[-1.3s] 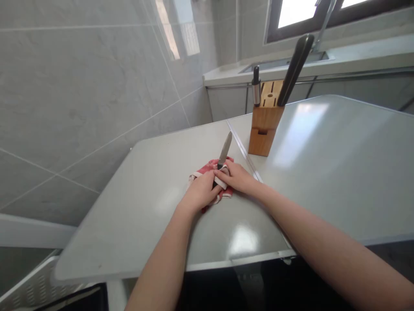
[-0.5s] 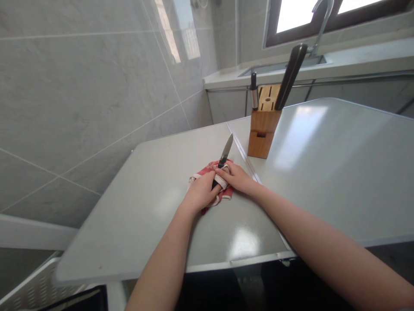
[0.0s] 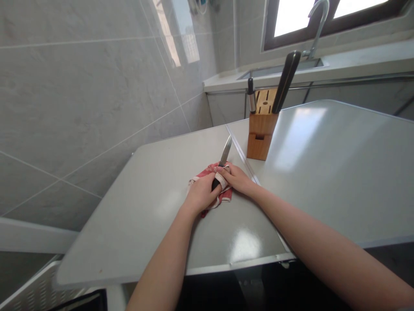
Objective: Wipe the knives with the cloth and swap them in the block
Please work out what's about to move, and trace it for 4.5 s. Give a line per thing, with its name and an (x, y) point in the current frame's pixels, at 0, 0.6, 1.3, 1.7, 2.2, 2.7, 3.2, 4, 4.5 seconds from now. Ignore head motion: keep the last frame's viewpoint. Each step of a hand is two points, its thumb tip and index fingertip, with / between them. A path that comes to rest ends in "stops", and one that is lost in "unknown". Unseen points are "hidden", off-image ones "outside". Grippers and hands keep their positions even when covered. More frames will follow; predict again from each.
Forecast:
small black-handled knife: (223, 162) (223, 160) (222, 158) (226, 157) (228, 155) (222, 156) (221, 156) (222, 153) (200, 151)
left hand: (222, 184)/(221, 178) (220, 178)/(221, 174) (214, 177)/(219, 167) (225, 178)/(227, 174) (226, 181)/(225, 184) (224, 183)/(224, 181) (225, 185)/(223, 182) (223, 179)/(226, 177) (201, 169)/(198, 179)
right hand: (216, 167)/(215, 170) (221, 162)/(220, 174) (217, 171)/(215, 165) (220, 162)/(219, 166) (223, 157)/(219, 163) (214, 175)/(219, 170) (214, 175)/(218, 170) (218, 172)/(215, 169) (228, 157)/(218, 163)

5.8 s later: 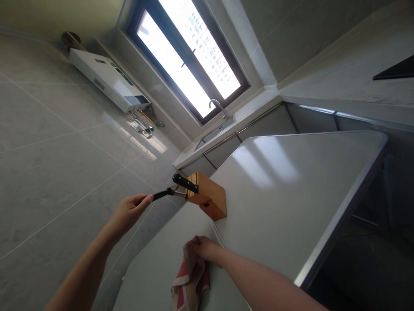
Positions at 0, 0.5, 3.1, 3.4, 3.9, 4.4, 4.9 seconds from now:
small black-handled knife: (164, 194) (168, 192) (184, 178) stops
red and white cloth: (191, 280) (191, 281) (188, 283) (187, 288) (181, 298) (182, 294) (185, 290)
black-handled cleaver: (186, 183) (186, 183) (139, 234) (154, 259) (175, 260) (180, 252) (182, 249)
left hand: (156, 198)/(151, 208) (162, 195)/(157, 205) (75, 248)/(81, 252) (95, 295)/(103, 297) (132, 306)/(141, 303) (140, 294)/(149, 292) (154, 283)/(158, 280)
right hand: (188, 244)/(188, 250) (188, 245)/(188, 251) (185, 248)/(186, 251) (186, 251)/(187, 252) (182, 263)/(188, 263) (186, 249)/(187, 252) (189, 244)/(189, 246)

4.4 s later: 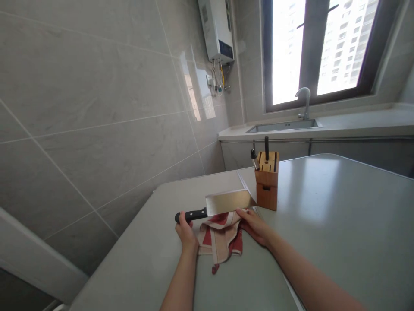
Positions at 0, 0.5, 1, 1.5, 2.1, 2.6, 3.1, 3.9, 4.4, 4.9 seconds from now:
red and white cloth: (221, 238) (221, 236) (221, 236) (221, 237) (221, 236) (221, 236) (221, 238) (221, 237) (221, 237) (224, 231)
left hand: (182, 212)/(185, 215) (195, 212)/(195, 213) (199, 209)/(199, 218) (198, 209)/(199, 219) (200, 210)/(200, 219) (199, 210)/(201, 220) (203, 211)/(204, 216) (201, 211)/(201, 221) (197, 211)/(198, 217) (199, 214)/(200, 213)
right hand: (237, 209)/(232, 211) (238, 207)/(234, 208) (237, 209)/(234, 212) (235, 211)/(232, 213) (237, 210)/(235, 212) (236, 211)/(232, 213) (227, 220)/(227, 220) (228, 218)/(227, 221) (230, 214)/(230, 221) (238, 205)/(235, 208)

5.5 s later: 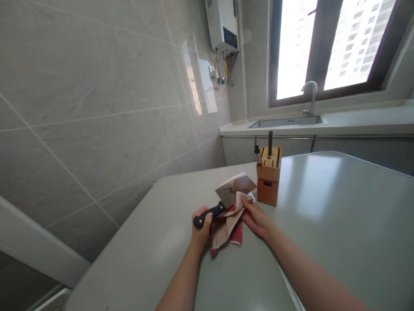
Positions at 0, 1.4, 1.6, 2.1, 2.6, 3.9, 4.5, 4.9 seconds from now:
black-handled cleaver: (228, 197) (217, 199) (217, 197) (218, 197) (218, 198) stops
left hand: (209, 214)/(206, 210) (192, 202)/(197, 207) (196, 202)/(199, 207) stops
right hand: (241, 198)/(236, 195) (247, 193)/(246, 192) (248, 193)/(247, 191) (247, 193)/(248, 192) (246, 194)/(245, 193) (243, 196)/(243, 194) stops

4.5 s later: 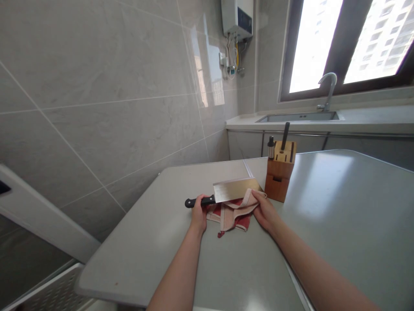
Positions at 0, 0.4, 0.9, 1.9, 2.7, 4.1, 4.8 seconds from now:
right hand: (251, 190)/(250, 187) (250, 191)/(249, 189) (249, 191)/(248, 190) (249, 191)/(248, 190) (245, 193)/(243, 193) stops

